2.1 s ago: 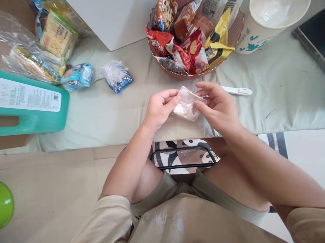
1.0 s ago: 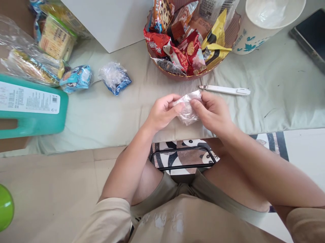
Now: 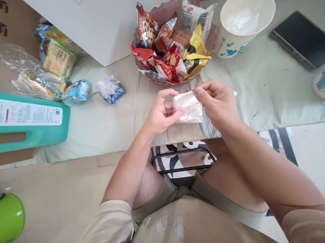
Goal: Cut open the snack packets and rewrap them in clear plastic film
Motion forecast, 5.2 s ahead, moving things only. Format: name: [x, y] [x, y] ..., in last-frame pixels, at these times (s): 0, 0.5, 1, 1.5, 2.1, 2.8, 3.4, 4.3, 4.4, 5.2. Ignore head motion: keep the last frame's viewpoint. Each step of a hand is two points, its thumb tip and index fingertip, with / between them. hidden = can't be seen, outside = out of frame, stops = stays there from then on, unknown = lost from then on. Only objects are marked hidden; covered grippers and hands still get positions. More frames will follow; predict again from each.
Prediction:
small folded clear plastic film: [188, 108] [192, 102] [257, 9] [239, 20] [228, 31] [243, 22] stops
dark blue snack packets: [111, 91] [111, 91] [111, 91] [111, 91] [111, 91] [111, 91] [111, 91] [133, 107] [139, 116] [164, 106]
clear plastic film sheet: [107, 86] [107, 86] [107, 86] [107, 86] [107, 86] [107, 86] [107, 86] [132, 103] [138, 113] [166, 105]
left hand: [183, 116]/[178, 96] [188, 110]/[182, 96] [240, 17]/outside [225, 8]/[235, 18] [244, 23]/[240, 29] [246, 13]/[239, 16] [115, 87]/[110, 109] [139, 115]/[132, 98] [144, 124]/[144, 106] [169, 118]/[164, 96]
right hand: [190, 87]/[196, 96] [191, 93]/[196, 97] [287, 30]/[266, 50] [317, 8]/[276, 39] [307, 16]/[290, 35] [307, 19]/[292, 32] [281, 14]/[269, 58] [147, 106]/[154, 108] [149, 108]/[155, 101] [192, 99]/[192, 97]

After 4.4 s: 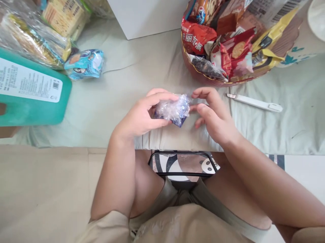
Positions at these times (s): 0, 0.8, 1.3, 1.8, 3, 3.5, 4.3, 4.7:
dark blue snack packets: [172, 111] [208, 105] [193, 96] [195, 100] [199, 98] [200, 95] [192, 91] [190, 88]
clear plastic film sheet: [173, 107] [204, 105] [193, 96] [194, 98] [198, 96] [199, 94] [192, 90] [189, 87]
white utility knife: [255, 103] [255, 103] [235, 113] [218, 107] [218, 109] [221, 110] [224, 112] [226, 112]
left hand: [176, 123]/[180, 101] [207, 122]/[201, 93] [194, 112]/[186, 81] [197, 115]/[190, 88] [200, 113]/[190, 87] [203, 112]/[187, 85] [195, 104]/[177, 80] [192, 100]/[173, 80]
right hand: [192, 105]/[193, 97] [243, 104]/[242, 102] [231, 118]/[228, 118] [215, 111]/[206, 116] [212, 113]/[207, 122] [212, 114]/[209, 124] stops

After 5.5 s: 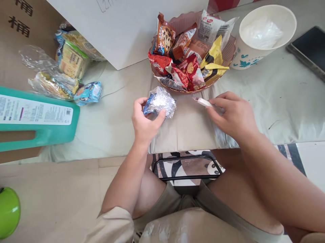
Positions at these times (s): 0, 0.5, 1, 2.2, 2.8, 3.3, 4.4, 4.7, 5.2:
dark blue snack packets: [159, 103] [159, 108] [170, 114] [187, 117] [188, 115] [186, 113] [182, 116] [185, 119] [185, 119]
clear plastic film sheet: [162, 101] [161, 107] [169, 111] [179, 114] [174, 110] [182, 113] [184, 116] [180, 125] [180, 125]
white utility knife: [207, 103] [216, 100] [224, 104] stops
left hand: [165, 110]/[148, 100] [165, 116]/[155, 99] [173, 117]/[166, 113] [172, 108]/[167, 122] [150, 104]/[145, 102] [141, 113]/[136, 108] [154, 108]/[154, 110] [167, 128]/[160, 108] [157, 126]/[159, 128]
right hand: [207, 107]/[205, 109] [217, 103]/[210, 97] [193, 118]/[187, 116] [188, 118]/[188, 112] [207, 111]/[207, 110] [227, 103]/[224, 109] [221, 111]/[219, 113] [211, 137]/[213, 137] [206, 148]/[210, 151]

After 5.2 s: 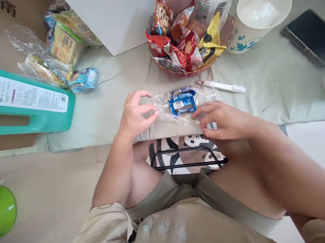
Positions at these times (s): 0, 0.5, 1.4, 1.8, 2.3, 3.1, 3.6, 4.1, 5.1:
dark blue snack packets: [182, 102] [182, 102] [180, 106] [181, 107] [180, 107] [175, 104] [190, 92] outside [196, 17]
clear plastic film sheet: [177, 108] [177, 108] [164, 107] [165, 107] [166, 104] [171, 101] stops
left hand: [155, 110]/[157, 112] [156, 144]/[155, 148] [150, 91]/[145, 95] [145, 90]/[140, 93] [151, 90]/[136, 76] [156, 105]/[149, 81] [150, 103]/[141, 80] [153, 99]/[145, 76] [148, 107]/[134, 82]
right hand: [202, 130]/[206, 133] [195, 105]/[191, 101] [183, 117]/[176, 98] [183, 117]/[176, 99] [182, 113]/[175, 95] [180, 111]/[170, 93] [192, 98]/[182, 84] [192, 56]/[189, 40] [201, 94]/[206, 77]

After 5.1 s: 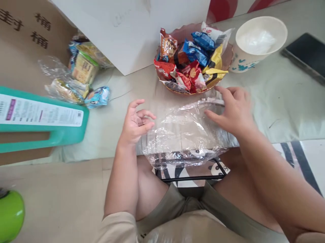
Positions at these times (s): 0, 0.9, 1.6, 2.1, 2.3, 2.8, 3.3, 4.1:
clear plastic film sheet: [184, 134] [176, 118] [170, 110] [167, 108] [166, 110] [167, 121] [187, 123] [200, 126]
left hand: [155, 125]/[141, 102] [122, 101]/[123, 106] [103, 97]/[113, 103] [106, 97]/[115, 97] [105, 97]/[113, 96] [108, 97]/[114, 103] [142, 109]/[150, 106] [186, 205]/[191, 128]
right hand: [204, 110]/[208, 94] [201, 114]/[208, 107] [209, 114]/[219, 105] [192, 134]/[188, 122] [195, 135]/[195, 140] [205, 122]/[209, 117] [218, 106]/[220, 104] [235, 89]/[235, 89]

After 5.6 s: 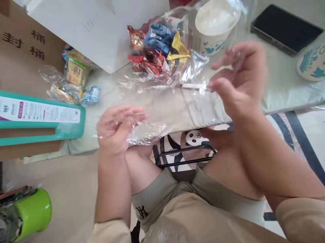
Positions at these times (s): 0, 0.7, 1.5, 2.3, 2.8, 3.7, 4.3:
clear plastic film sheet: [168, 84] [165, 94] [166, 91] [175, 94] [164, 95] [160, 103] [159, 99]
left hand: [136, 113]/[130, 104] [134, 95]/[137, 98] [138, 104]/[133, 109] [152, 112]/[149, 103] [123, 93]/[123, 94] unknown
right hand: [203, 81]/[212, 69] [203, 65]/[207, 69] [218, 59]/[216, 63] [207, 71]/[208, 65] [200, 87]/[199, 86] [187, 103]/[189, 108] [188, 106]/[186, 108]

